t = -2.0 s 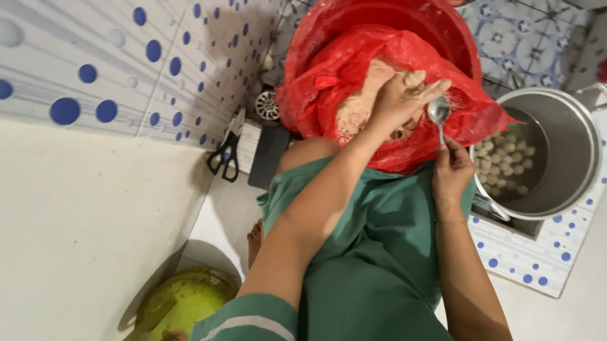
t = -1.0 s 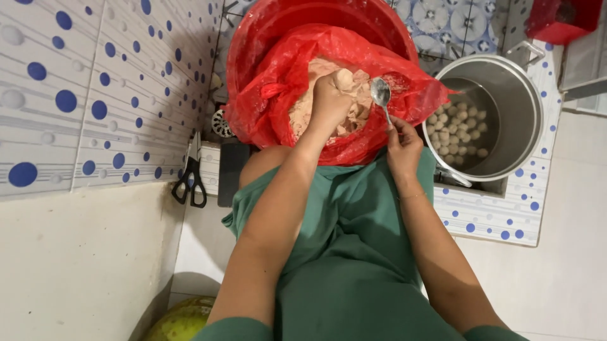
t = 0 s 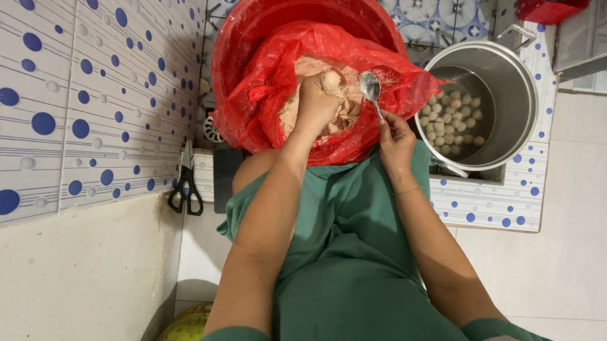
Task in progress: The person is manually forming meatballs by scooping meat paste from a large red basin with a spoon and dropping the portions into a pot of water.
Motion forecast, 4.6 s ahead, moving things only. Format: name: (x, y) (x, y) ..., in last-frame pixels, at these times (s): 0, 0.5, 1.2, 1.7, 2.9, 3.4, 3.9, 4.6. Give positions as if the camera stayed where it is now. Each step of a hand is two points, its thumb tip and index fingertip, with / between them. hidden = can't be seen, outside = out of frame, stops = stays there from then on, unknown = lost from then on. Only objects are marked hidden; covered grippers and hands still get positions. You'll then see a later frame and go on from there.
metal spoon: (374, 99) (374, 98) (374, 99) (374, 99) (365, 84) (357, 83) (355, 103) (457, 123)
beige meatball: (330, 81) (327, 80) (334, 79) (336, 85) (337, 84) (335, 80) (344, 93) (447, 118)
left hand: (341, 94)/(345, 86) (353, 84)/(347, 74) (367, 85)/(347, 82) (358, 90)/(347, 78) (363, 96)/(351, 86) (359, 97)/(350, 92) (343, 108)/(339, 101) (336, 104)/(338, 101)
right hand: (382, 123)/(382, 112) (382, 123)/(382, 112) (382, 121)/(380, 112) (383, 120)/(381, 111) (384, 110)/(378, 99) (376, 106)/(367, 98) (378, 124)/(371, 115) (467, 135)/(464, 128)

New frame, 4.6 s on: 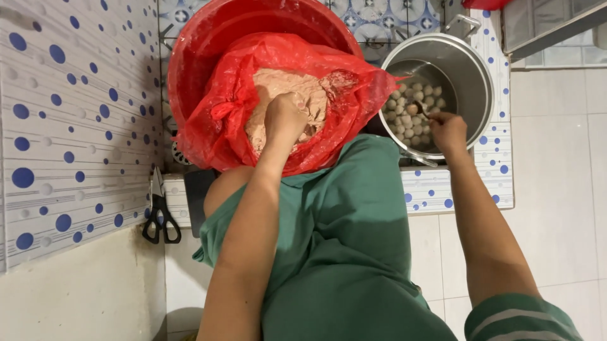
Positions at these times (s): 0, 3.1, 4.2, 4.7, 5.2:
metal spoon: (423, 113) hidden hidden (303, 129) (332, 96)
left hand: (301, 111)/(302, 108) (269, 65)/(288, 90) (313, 89)/(304, 96) (286, 98)/(295, 99) (316, 100)/(308, 98)
right hand: (434, 123)/(430, 117) (295, 136)/(289, 141) unknown

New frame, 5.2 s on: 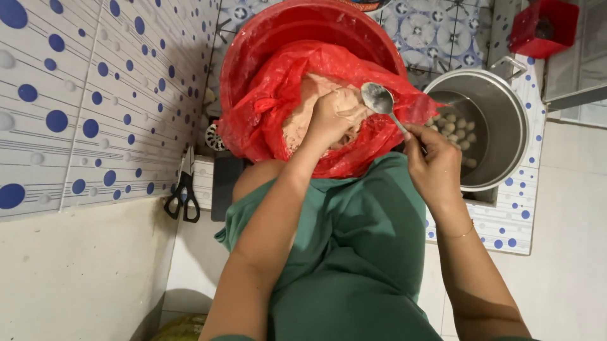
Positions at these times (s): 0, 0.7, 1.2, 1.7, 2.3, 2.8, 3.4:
metal spoon: (389, 111) (370, 107) (365, 122) (416, 121) (449, 147) (464, 133) (438, 133)
beige meatball: (345, 100) (345, 102) (350, 111) (408, 109) (439, 145) hidden hidden
left hand: (367, 112)/(360, 109) (365, 117)/(358, 113) (353, 121)/(353, 126) (347, 122)/(348, 122) (342, 125)/(347, 122) (344, 102)/(335, 102) (330, 123)/(332, 122)
right hand: (409, 132)/(403, 127) (391, 129)/(384, 119) (385, 140)/(377, 134) (435, 142)/(430, 135) (462, 161)/(456, 154) (474, 149)/(466, 147) (434, 156)/(432, 148)

